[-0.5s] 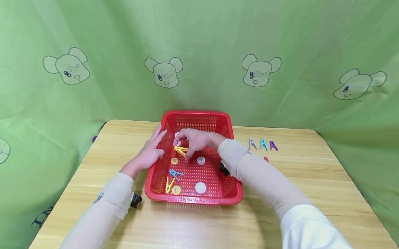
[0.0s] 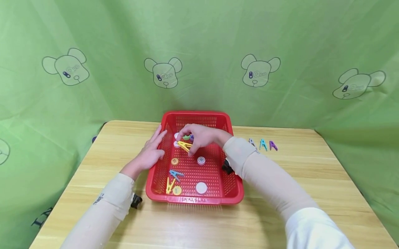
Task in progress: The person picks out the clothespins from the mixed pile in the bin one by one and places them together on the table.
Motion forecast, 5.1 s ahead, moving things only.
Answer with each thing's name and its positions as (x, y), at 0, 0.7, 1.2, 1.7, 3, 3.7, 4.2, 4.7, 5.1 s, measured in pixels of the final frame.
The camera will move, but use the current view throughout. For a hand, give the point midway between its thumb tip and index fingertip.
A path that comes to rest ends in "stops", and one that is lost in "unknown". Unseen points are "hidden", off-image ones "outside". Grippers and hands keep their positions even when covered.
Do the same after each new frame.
yellow clothespin: (185, 146) (186, 141) (195, 136) (203, 135) (229, 137) (243, 138) (253, 142) (263, 147) (271, 152)
right hand: (193, 147) (195, 142) (203, 138) (212, 137) (237, 139) (249, 139) (260, 144) (270, 151) (277, 154)

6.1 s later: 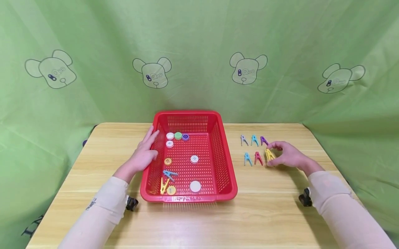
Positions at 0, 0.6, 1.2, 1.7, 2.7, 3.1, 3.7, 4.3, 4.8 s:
right hand: (276, 156) (276, 157) (275, 158) (274, 152) (250, 136) (236, 132) (210, 132) (198, 138) (187, 139)

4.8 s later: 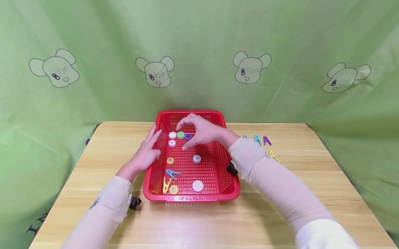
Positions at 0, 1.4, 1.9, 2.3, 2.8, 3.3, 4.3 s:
light blue clothespin: (173, 174) (173, 174) (173, 174) (173, 174) (171, 173) (171, 173) (172, 166)
right hand: (190, 138) (181, 162) (180, 168) (180, 171) (178, 174) (180, 174) (181, 167)

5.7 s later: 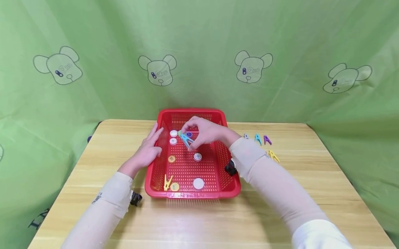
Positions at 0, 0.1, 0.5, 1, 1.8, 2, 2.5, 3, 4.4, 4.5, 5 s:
light blue clothespin: (186, 140) (188, 139) (198, 139) (212, 141) (228, 145) (231, 148) (242, 153) (248, 158) (255, 173) (255, 173) (254, 177)
right hand: (195, 141) (197, 140) (206, 139) (221, 142) (236, 147) (239, 149) (249, 154) (255, 159) (261, 174) (262, 175) (261, 178)

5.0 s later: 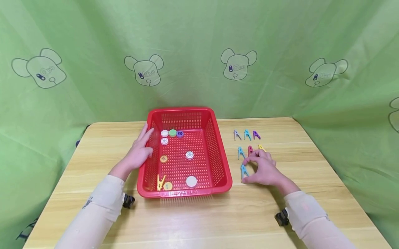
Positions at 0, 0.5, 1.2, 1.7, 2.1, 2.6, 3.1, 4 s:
right hand: (251, 172) (251, 170) (245, 146) (220, 136) (197, 135) (181, 143) (173, 156) (174, 167)

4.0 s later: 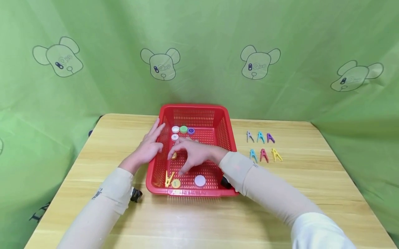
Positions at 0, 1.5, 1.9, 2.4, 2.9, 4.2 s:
yellow clothespin: (169, 179) (174, 178) (175, 177) (175, 177) (175, 177) (183, 159)
right hand: (184, 166) (194, 180) (187, 177) (184, 179) (184, 179) (192, 161)

